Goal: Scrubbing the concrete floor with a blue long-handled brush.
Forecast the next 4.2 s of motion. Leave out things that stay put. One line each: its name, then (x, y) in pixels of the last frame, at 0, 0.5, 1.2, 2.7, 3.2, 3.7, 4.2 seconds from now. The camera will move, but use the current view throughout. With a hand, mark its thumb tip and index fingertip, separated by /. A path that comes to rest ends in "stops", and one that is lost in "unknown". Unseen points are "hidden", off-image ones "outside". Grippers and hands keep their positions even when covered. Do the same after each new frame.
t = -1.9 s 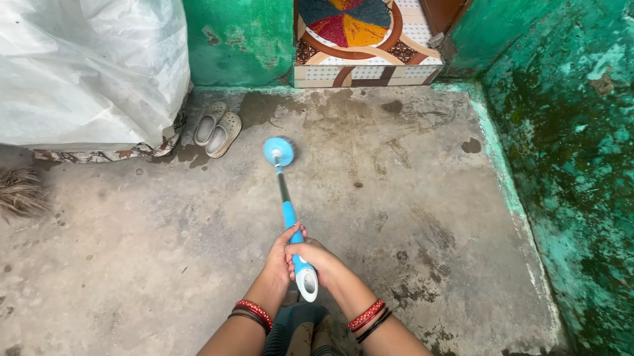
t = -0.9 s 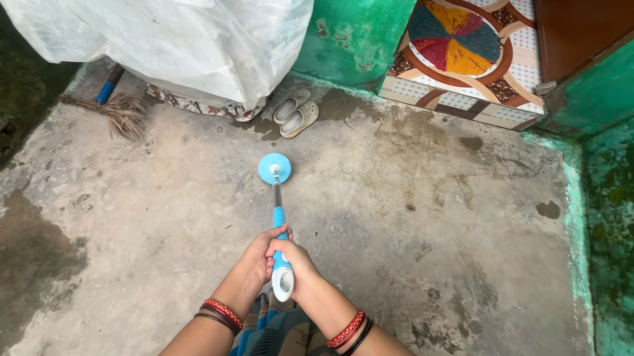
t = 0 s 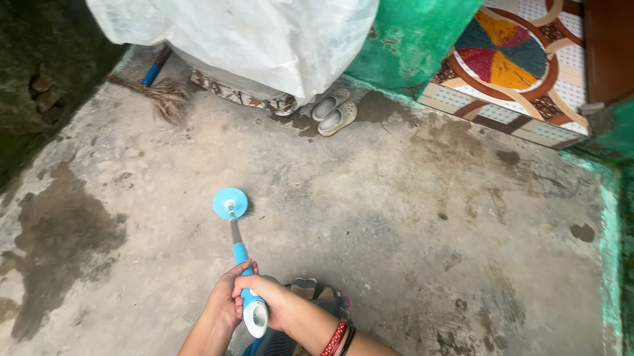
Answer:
blue long-handled scrub brush: (238, 242) (160, 257) (276, 179) (272, 164) (201, 192) (40, 293) (100, 185)
left hand: (249, 260)/(254, 266) (198, 269)/(202, 276) (285, 200)/(287, 205) (285, 188)/(289, 189) (225, 209)/(229, 210) (101, 271)/(108, 270) (118, 192)/(118, 197)
right hand: (236, 287)/(237, 291) (190, 296)/(198, 295) (259, 215)/(261, 218) (262, 203)/(263, 207) (207, 227)/(210, 229) (87, 287)/(92, 284) (78, 210)/(80, 209)

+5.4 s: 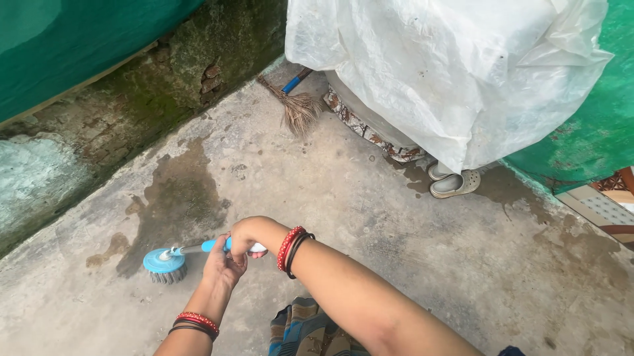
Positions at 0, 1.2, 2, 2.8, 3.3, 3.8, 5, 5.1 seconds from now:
blue long-handled scrub brush: (199, 248) (192, 237) (193, 219) (159, 216) (117, 285) (215, 195) (130, 311) (150, 289)
left hand: (226, 233)/(230, 234) (224, 235)/(229, 239) (219, 228)/(223, 231) (196, 214)/(201, 214) (177, 248)/(184, 245) (244, 221)/(243, 223) (205, 272)/(206, 273) (213, 270)/(214, 271)
right hand: (240, 262)/(245, 257) (227, 269)/(230, 266) (216, 259)/(216, 252) (214, 251)/(208, 228) (194, 265)/(187, 258) (235, 253)/(244, 225) (204, 318)/(199, 304) (215, 307)/(216, 299)

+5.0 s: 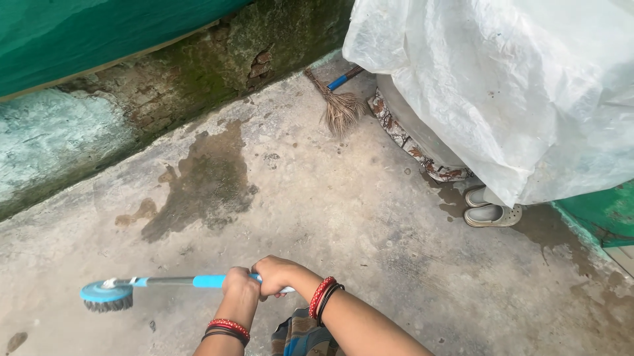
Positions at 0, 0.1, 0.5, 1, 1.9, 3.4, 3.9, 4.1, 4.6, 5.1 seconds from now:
blue long-handled scrub brush: (188, 281) (207, 262) (313, 181) (289, 195) (219, 213) (244, 195) (296, 154) (276, 159) (133, 250) (192, 183)
left hand: (252, 254)/(252, 255) (259, 253)/(259, 254) (318, 213)/(318, 213) (304, 224)/(305, 228) (252, 237)/(253, 241) (265, 202)/(264, 205) (298, 169)/(298, 178) (281, 172)/(285, 176) (196, 215)/(206, 218) (216, 187)/(224, 190)
right hand: (265, 299)/(258, 285) (276, 290)/(275, 283) (312, 239)/(325, 215) (295, 246)/(295, 236) (238, 272)/(247, 261) (270, 225)/(270, 225) (280, 183)/(282, 183) (264, 191)/(264, 191) (192, 244)/(194, 242) (206, 213)/(207, 216)

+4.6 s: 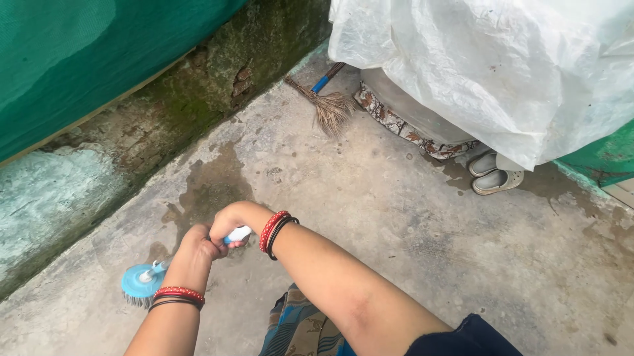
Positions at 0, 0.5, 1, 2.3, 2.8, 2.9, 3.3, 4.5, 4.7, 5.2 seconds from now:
blue long-handled scrub brush: (163, 267) (212, 190) (249, 127) (238, 107) (208, 141) (173, 191) (156, 206) (197, 150) (180, 185) (203, 128)
left hand: (217, 223)/(227, 225) (234, 191)/(242, 192) (249, 147)/(254, 150) (249, 126)/(255, 130) (229, 148)/(237, 152) (208, 179)/(218, 181) (197, 173)/(207, 173) (219, 145)/(229, 145) (210, 168)/(222, 166) (232, 134)/(239, 136)
right hand: (224, 250)/(226, 247) (233, 216)/(233, 219) (237, 175)/(246, 169) (238, 136)/(241, 136) (224, 165)/(229, 167) (205, 194)/(211, 195) (200, 203)/(203, 201) (221, 162)/(224, 164) (214, 179)/(219, 180) (226, 135)/(231, 140)

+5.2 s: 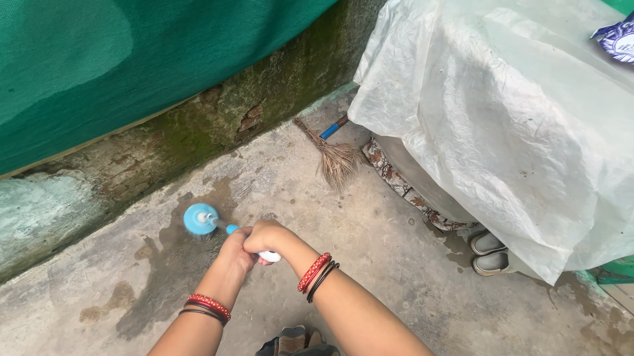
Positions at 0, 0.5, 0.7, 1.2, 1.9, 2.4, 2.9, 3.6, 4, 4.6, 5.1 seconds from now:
blue long-handled scrub brush: (226, 227) (262, 187) (224, 220) (96, 319) (268, 208) (194, 274) outside outside outside outside outside
left hand: (253, 228)/(260, 229) (269, 202)/(273, 207) (236, 233)/(242, 237) (148, 302)/(155, 306) (274, 231)/(277, 237) (215, 281)/(220, 285) outside outside outside outside outside
right hand: (252, 249)/(255, 251) (262, 225)/(265, 224) (229, 257)/(232, 254) (145, 342)/(143, 325) (254, 259)/(262, 252) (210, 319)/(212, 303) outside outside outside outside outside

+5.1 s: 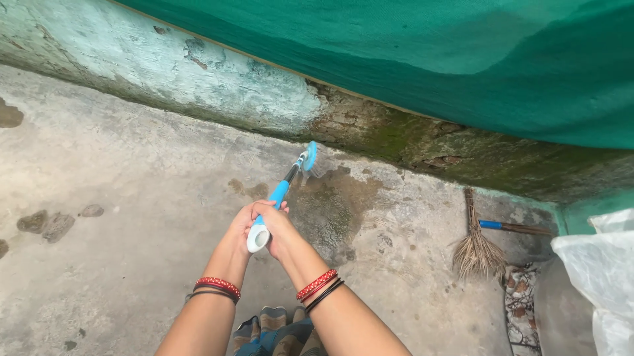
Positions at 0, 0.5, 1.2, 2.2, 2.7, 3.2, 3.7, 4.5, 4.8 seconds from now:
blue long-handled scrub brush: (285, 182) (214, 192) (269, 247) (531, 321) outside outside outside outside outside
left hand: (273, 201)/(282, 203) (247, 193)/(249, 198) (296, 249)/(296, 240) (544, 294)/(526, 284) outside/(633, 343) outside outside outside outside
right hand: (256, 211)/(256, 214) (251, 212)/(252, 211) (317, 267)/(308, 261) (588, 292)/(523, 281) outside/(623, 337) outside outside outside outside

